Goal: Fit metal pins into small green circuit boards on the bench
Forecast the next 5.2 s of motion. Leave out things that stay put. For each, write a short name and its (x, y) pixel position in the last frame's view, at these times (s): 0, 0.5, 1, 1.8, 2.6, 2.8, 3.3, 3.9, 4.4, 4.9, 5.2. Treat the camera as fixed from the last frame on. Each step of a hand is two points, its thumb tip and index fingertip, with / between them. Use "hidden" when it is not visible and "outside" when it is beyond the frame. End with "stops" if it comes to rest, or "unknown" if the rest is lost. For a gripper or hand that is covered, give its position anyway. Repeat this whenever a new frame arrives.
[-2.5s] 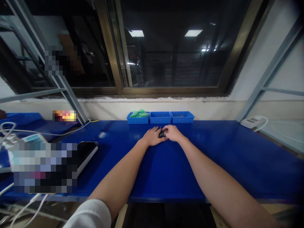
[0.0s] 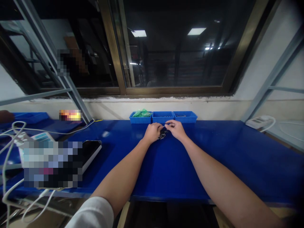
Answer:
small metal pin: (165, 126) (171, 122) hidden hidden hidden hidden hidden hidden hidden hidden hidden
left hand: (162, 127)/(163, 128) (161, 125)/(161, 124) (169, 138)/(163, 127) (169, 138)/(163, 128) (168, 134)/(166, 129) (165, 129)/(164, 131) (165, 129)/(163, 132) (166, 130)/(162, 123) (169, 136)/(163, 126) (170, 138)/(165, 128) (168, 135)/(165, 126)
right hand: (165, 125)/(165, 126) (175, 117)/(174, 121) (166, 128)/(166, 122) (164, 130)/(164, 130) (164, 126)/(164, 129) (163, 126)/(164, 130) (164, 127)/(164, 128) (168, 121)/(168, 126) (166, 128)/(166, 120) (165, 131)/(165, 132) (166, 126)/(165, 128)

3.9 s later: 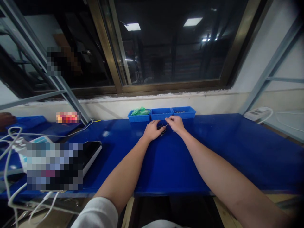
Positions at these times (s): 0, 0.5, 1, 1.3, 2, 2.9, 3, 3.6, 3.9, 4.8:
left hand: (165, 127)/(161, 120) (169, 132)/(162, 123) (169, 134)/(164, 124) (167, 131)/(164, 123) (162, 124)/(162, 120) (169, 135)/(164, 124) stops
right hand: (166, 118)/(167, 123) (165, 125)/(164, 117) (164, 127)/(164, 128) (165, 123)/(164, 124) (165, 120)/(169, 126) (168, 125)/(165, 122) (171, 125)/(168, 124) (168, 126)/(164, 120) (168, 125)/(165, 122) (166, 111)/(165, 110)

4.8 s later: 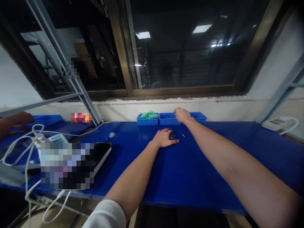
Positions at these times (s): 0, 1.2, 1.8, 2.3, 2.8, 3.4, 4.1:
left hand: (179, 142)/(174, 131) (177, 141)/(174, 131) (172, 131)/(173, 127) (169, 128)/(171, 129) (170, 129)/(173, 128) (167, 128)/(167, 122) (178, 140)/(172, 129)
right hand: (176, 116)/(175, 114) (176, 135)/(171, 129) (173, 127)/(171, 124) (171, 128)/(171, 128) (174, 126)/(173, 126) (187, 121)/(187, 113) (172, 133)/(171, 133)

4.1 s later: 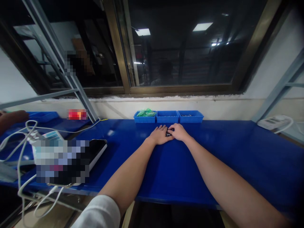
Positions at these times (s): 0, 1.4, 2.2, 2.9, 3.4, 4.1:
small metal pin: hidden (171, 127) (177, 123) hidden hidden hidden
left hand: (174, 138)/(168, 127) (170, 128)/(170, 125) (163, 127)/(164, 123) (172, 134)/(168, 124) (174, 138)/(169, 127) (175, 137)/(169, 126)
right hand: (168, 131)/(167, 131) (172, 125)/(171, 127) (180, 113)/(177, 123) (170, 125)/(170, 121) (169, 130)/(169, 132) (171, 127)/(171, 128)

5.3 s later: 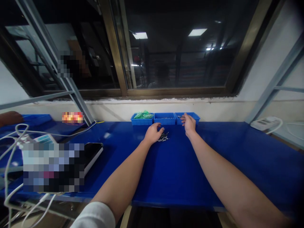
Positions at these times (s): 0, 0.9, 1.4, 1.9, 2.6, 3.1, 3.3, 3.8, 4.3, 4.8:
right hand: (186, 114)/(182, 116) (167, 133)/(166, 135) (171, 132)/(169, 134) (168, 133)/(169, 135) (166, 127)/(166, 129) (166, 127)/(167, 130) (167, 127)/(167, 127) (177, 122)/(180, 113) (166, 133)/(165, 133) (166, 129)/(166, 131)

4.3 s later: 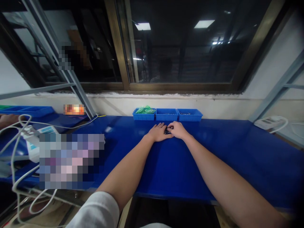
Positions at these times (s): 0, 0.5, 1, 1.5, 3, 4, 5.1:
small metal pin: hidden hidden hidden hidden (167, 124) (180, 110) hidden
left hand: (172, 136)/(167, 126) (172, 135)/(169, 124) (166, 124)/(168, 125) (166, 124)/(165, 120) (166, 125)/(167, 125) (165, 123)/(164, 118) (171, 132)/(167, 122)
right hand: (168, 129)/(167, 129) (168, 125)/(167, 127) (169, 121)/(170, 122) (182, 112)/(183, 109) (168, 122)/(169, 123) (184, 112)/(181, 113) (170, 125)/(168, 127)

